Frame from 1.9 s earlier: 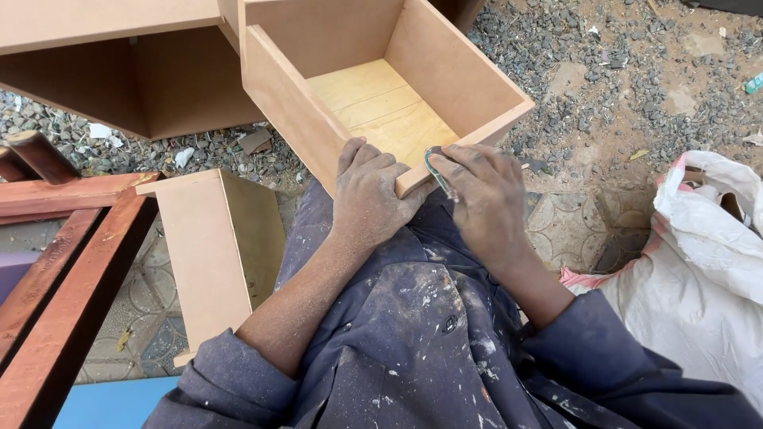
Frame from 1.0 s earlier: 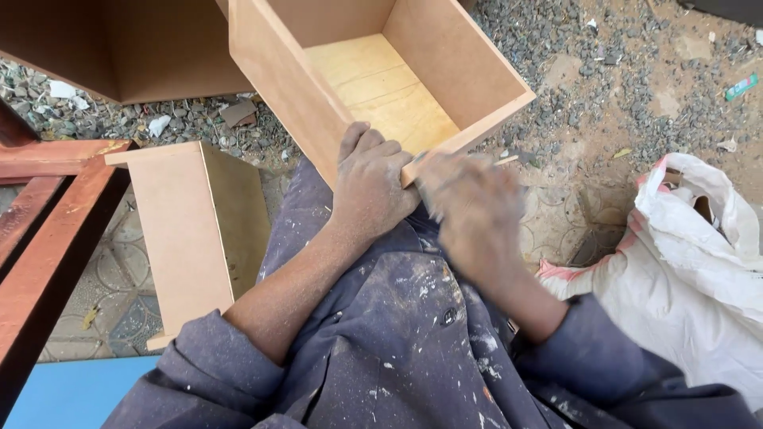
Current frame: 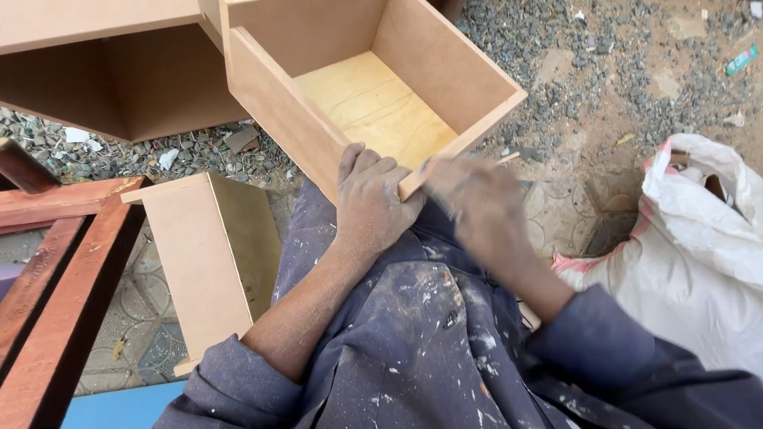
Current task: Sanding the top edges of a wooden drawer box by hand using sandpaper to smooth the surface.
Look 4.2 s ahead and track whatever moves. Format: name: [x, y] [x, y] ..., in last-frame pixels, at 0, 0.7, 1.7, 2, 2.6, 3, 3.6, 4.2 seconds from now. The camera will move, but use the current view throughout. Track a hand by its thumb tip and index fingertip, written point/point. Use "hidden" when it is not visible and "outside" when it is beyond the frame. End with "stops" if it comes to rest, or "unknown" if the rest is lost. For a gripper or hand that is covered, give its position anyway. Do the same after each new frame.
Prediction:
wooden drawer box with plywood bottom: [367, 93] [373, 92] [388, 99] [389, 102] [391, 99] [394, 96] stops
folded green sandpaper: hidden [442, 171] [403, 190] [471, 146] [491, 135] [446, 162] [450, 159] [479, 132]
left hand: [424, 189]/[408, 180] [424, 185]/[405, 180] [374, 153]/[393, 125] [389, 152]/[405, 150] [412, 184]/[413, 166] [406, 192]/[411, 164] [408, 194]/[413, 169] [409, 193]/[411, 173]
right hand: [445, 194]/[435, 181] [434, 170]/[430, 184] [405, 199]/[381, 187] [472, 158]/[470, 121] [499, 148]/[491, 115] [446, 172]/[436, 143] [446, 165]/[433, 143] [481, 142]/[471, 119]

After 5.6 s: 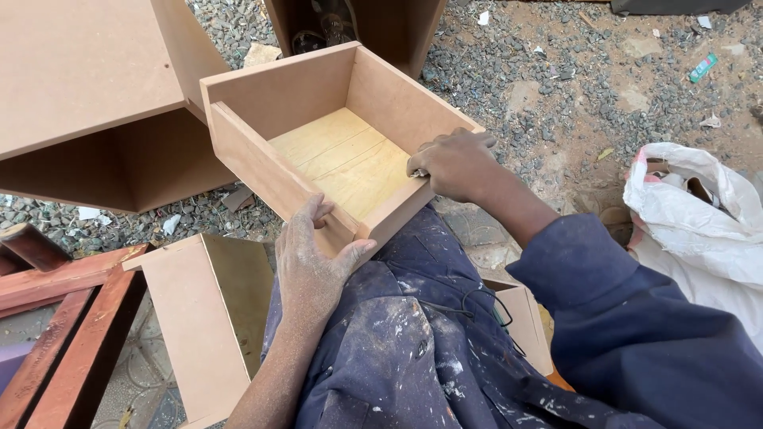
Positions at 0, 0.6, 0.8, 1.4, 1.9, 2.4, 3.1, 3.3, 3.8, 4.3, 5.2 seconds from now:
folded green sandpaper: [420, 170] [442, 159] [387, 201] [434, 153] [453, 156] [482, 153] [452, 192] [397, 207] [377, 211] [372, 219] [411, 206]
left hand: [377, 244]/[318, 195] [379, 247]/[321, 194] [378, 245]/[322, 194] [378, 242]/[368, 214] [374, 242]/[366, 211] [376, 241]/[366, 213] [398, 216]/[401, 188] [400, 222]/[391, 206] [389, 231]/[352, 163] [391, 230]/[355, 163] [401, 228]/[393, 213]
right hand: [439, 164]/[427, 179] [466, 152]/[436, 157] [419, 192]/[390, 205] [444, 170]/[423, 160] [459, 169]/[458, 133] [492, 169]/[484, 141] [457, 206]/[453, 162] [395, 220]/[388, 185] [378, 207]/[368, 206] [404, 202]/[375, 207] [414, 224]/[401, 217]

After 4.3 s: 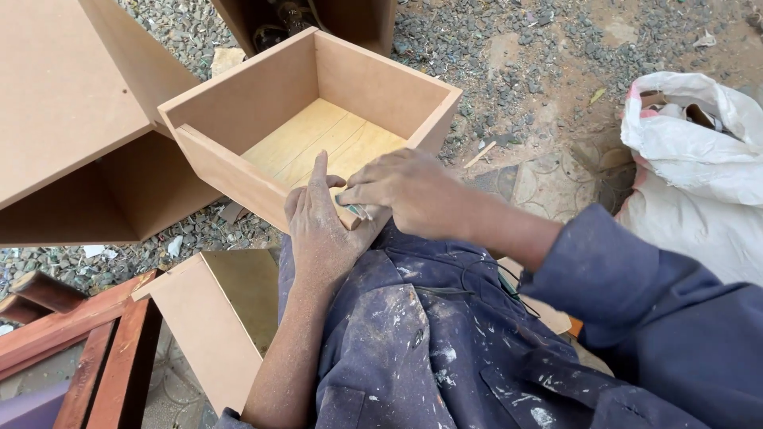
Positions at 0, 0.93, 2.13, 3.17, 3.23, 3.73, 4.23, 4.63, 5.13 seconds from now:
wooden drawer box with plywood bottom: [314, 135] [315, 135] [326, 137] [312, 141] [313, 141] [346, 150] [344, 145] [325, 154] [321, 157]
folded green sandpaper: [355, 207] [390, 187] [386, 188] [452, 169] [450, 170] [444, 182] [443, 184] [440, 191] [471, 178]
left hand: [376, 215]/[324, 155] [383, 211]/[373, 198] [381, 210]/[369, 204] [400, 158]/[392, 152] [396, 157]/[389, 153] [390, 178]/[381, 163] [400, 181]/[392, 161] [388, 193]/[382, 184] [424, 169]/[427, 143]
right hand: [383, 184]/[356, 195] [397, 204]/[383, 200] [392, 195]/[370, 166] [454, 191]/[451, 143] [451, 193]/[449, 144] [447, 200]/[445, 156] [446, 211]/[442, 157] [437, 212]/[433, 163] [461, 194]/[483, 144]

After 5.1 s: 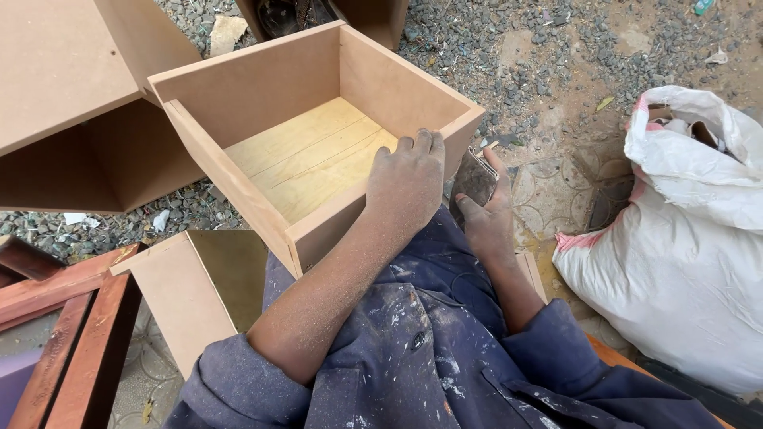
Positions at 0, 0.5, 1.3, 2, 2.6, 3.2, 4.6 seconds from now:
wooden drawer box with plywood bottom: [320, 145] [320, 149] [322, 147] [323, 144] [325, 150] [330, 152] [335, 139]
folded green sandpaper: [473, 182] [476, 135] [431, 162] [445, 169] [477, 128] [408, 186] [378, 222]
left hand: [426, 169]/[431, 141] [374, 208]/[376, 186] [375, 201]/[376, 177] [376, 201]/[368, 182] [381, 194]/[355, 176] [339, 141]/[353, 153] [314, 107]/[363, 130]
right hand: [461, 198]/[489, 148] [490, 141]/[466, 125] [447, 156]/[427, 158] [448, 159]/[433, 148] [498, 135]/[474, 122] [417, 188]/[396, 175] [380, 239]/[357, 197]

